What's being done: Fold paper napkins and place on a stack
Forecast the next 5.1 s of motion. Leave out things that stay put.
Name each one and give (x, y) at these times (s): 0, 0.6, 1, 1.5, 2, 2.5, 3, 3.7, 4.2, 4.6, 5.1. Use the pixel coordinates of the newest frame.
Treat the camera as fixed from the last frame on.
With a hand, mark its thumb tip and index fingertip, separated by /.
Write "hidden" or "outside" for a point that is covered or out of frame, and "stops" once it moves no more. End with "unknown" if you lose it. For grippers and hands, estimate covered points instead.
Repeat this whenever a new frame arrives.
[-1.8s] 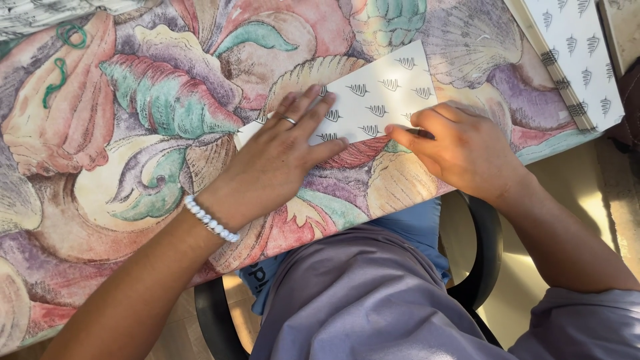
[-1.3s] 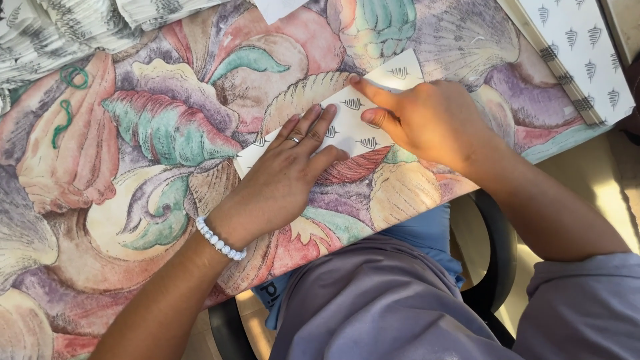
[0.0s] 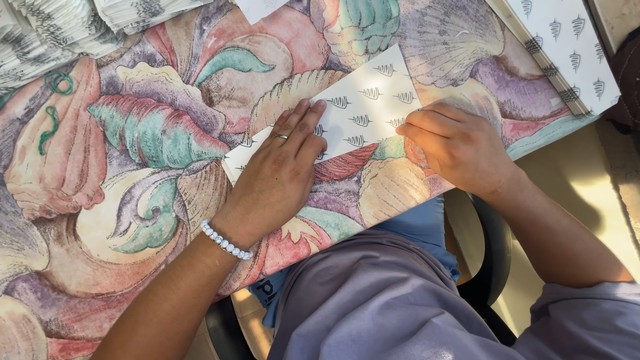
white leaf-patterned paper wrapper: (338, 115) (337, 111) (332, 112) (326, 122) (335, 128) (339, 152) (576, 31) (600, 95) stops
white leaf-patterned paper wrapper with logo: (260, 8) (260, 8) (260, 8) (260, 8) (260, 8) (260, 8) (260, 8) outside outside outside outside
left hand: (303, 159)/(318, 154) (302, 160)/(324, 144) (316, 157)/(331, 125) (319, 161)/(330, 127) (312, 162)/(326, 134) (319, 142)/(310, 126) (435, 63)/(410, 40) (277, 52)/(248, 9) (264, 57)/(261, 59) (256, 36)/(261, 36) (263, 40)/(267, 55)
right hand: (417, 124)/(402, 128) (407, 136)/(393, 134) (413, 133)/(381, 119) (377, 100)/(371, 76) (390, 112)/(387, 83) (427, 151)/(455, 105) (575, 67)/outside (308, 13)/(295, 23) (319, 30)/outside (293, 28)/outside outside

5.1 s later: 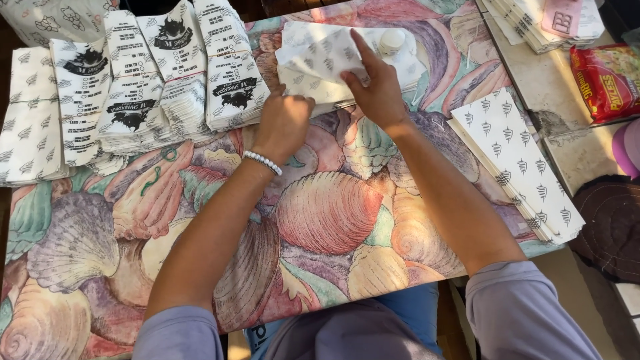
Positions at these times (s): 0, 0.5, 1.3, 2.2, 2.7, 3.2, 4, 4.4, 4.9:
white leaf-patterned paper wrapper with logo: (335, 60) (336, 71) (296, 106) (297, 132) (303, 139) (291, 125) (291, 125) (262, 131) (265, 130)
small white jar: (391, 41) (391, 41) (391, 41) (391, 41) (391, 41) hidden hidden hidden (460, 51)
left hand: (307, 107)/(308, 117) (315, 90)/(301, 66) (254, 112)/(254, 118) (240, 140)/(234, 127) (237, 142)/(239, 136) (225, 139)/(227, 128) (227, 142)/(228, 132) (201, 145)/(204, 139) (213, 146)/(213, 134)
right hand: (343, 75)/(355, 30) (335, 88)/(337, 42) (382, 68)/(373, 43) (367, 125)/(377, 83) (368, 124)/(399, 67) (360, 129)/(366, 105) (361, 130)/(386, 78) (376, 42)/(394, 23) (443, 37)/(463, 35)

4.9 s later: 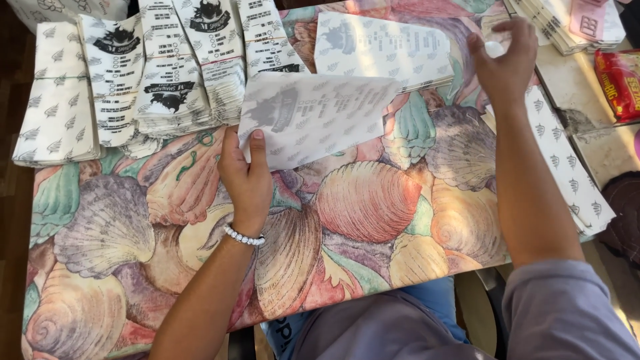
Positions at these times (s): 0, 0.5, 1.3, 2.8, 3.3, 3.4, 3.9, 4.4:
white leaf-patterned paper wrapper with logo: (315, 115) (338, 118) (341, 123) (377, 215) (373, 216) (373, 215) (378, 216) (373, 216)
left hand: (256, 130)/(253, 118) (271, 133)/(276, 130) (278, 137)/(279, 126) (316, 165)/(318, 165) (319, 170)/(320, 170) (321, 169)/(321, 169) (315, 180)/(329, 171) (315, 192)/(335, 166)
right hand: (474, 34)/(494, 33) (392, 119)/(411, 74) (374, 82)/(373, 75) (381, 162)/(375, 163) (379, 171)/(357, 167) (379, 173)/(354, 166) (377, 173)/(353, 171) (427, 159)/(395, 164)

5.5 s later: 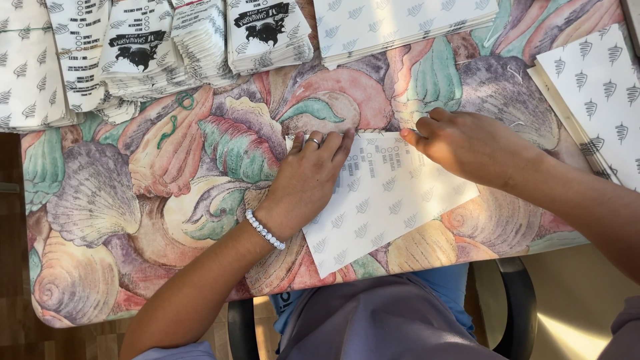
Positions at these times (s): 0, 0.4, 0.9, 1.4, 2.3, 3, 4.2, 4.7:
white leaf-patterned paper wrapper with logo: (380, 192) (380, 191) (374, 188) (375, 187) (381, 184) (370, 183) stops
left hand: (330, 163)/(351, 128) (334, 162)/(359, 131) (338, 160)/(356, 131) (348, 150)/(356, 128) (363, 160)/(348, 129) (371, 163)/(359, 124) (366, 170)/(356, 130) (389, 144)/(400, 112)
right hand: (444, 142)/(425, 139) (436, 143)/(405, 133) (467, 139)/(466, 140) (418, 141)/(408, 129) (459, 132)/(454, 135) (410, 135)/(406, 130) (427, 149)/(412, 133) (448, 143)/(438, 132)

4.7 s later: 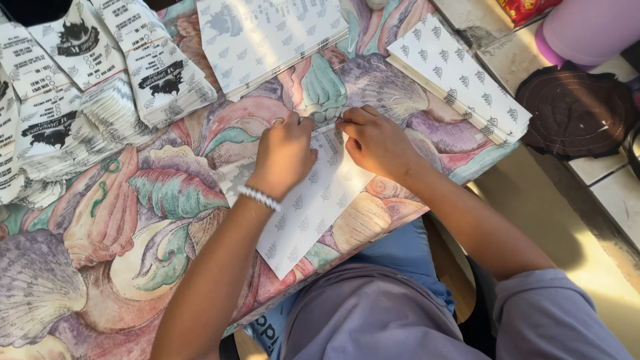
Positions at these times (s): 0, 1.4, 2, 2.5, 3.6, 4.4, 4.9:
white leaf-patterned paper wrapper with logo: (305, 195) (315, 166) (309, 163) (286, 171) (288, 174) (295, 176) (294, 174)
left hand: (309, 154)/(307, 125) (206, 160)/(208, 139) (235, 169)/(239, 161) (208, 199)/(212, 191) (236, 234)/(239, 225) (235, 237)/(238, 228) (235, 236)/(247, 227)
right hand: (352, 137)/(341, 131) (313, 144)/(295, 129) (296, 141)/(274, 127) (287, 223)/(280, 217) (273, 214)/(268, 215) (330, 193)/(328, 193) (336, 190)/(330, 188)

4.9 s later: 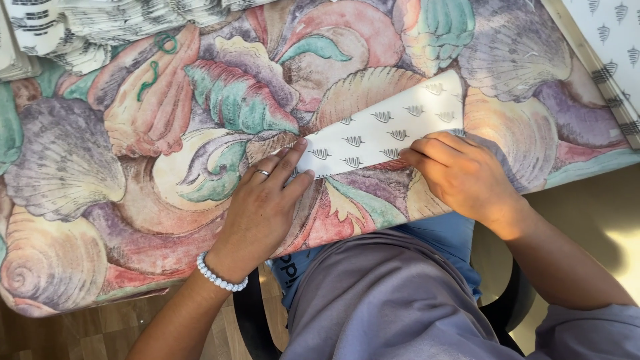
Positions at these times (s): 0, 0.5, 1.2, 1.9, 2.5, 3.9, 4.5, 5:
white leaf-patterned paper wrapper with logo: (380, 130) (377, 130) (374, 129) (371, 128) (359, 131) (367, 126) (367, 127) (349, 133)
left hand: (297, 183)/(309, 176) (295, 187)/(307, 177) (300, 189)/(313, 176) (300, 183)/(308, 178) (301, 184)/(306, 183) (320, 172)/(341, 135) (306, 172)/(341, 141) (316, 180)/(343, 142)
right hand: (421, 162)/(411, 157) (418, 157)/(411, 153) (395, 162)/(386, 159) (367, 165)/(357, 153) (372, 122)/(377, 111) (433, 150)/(432, 150) (438, 145)/(451, 154) (355, 140)/(344, 106)

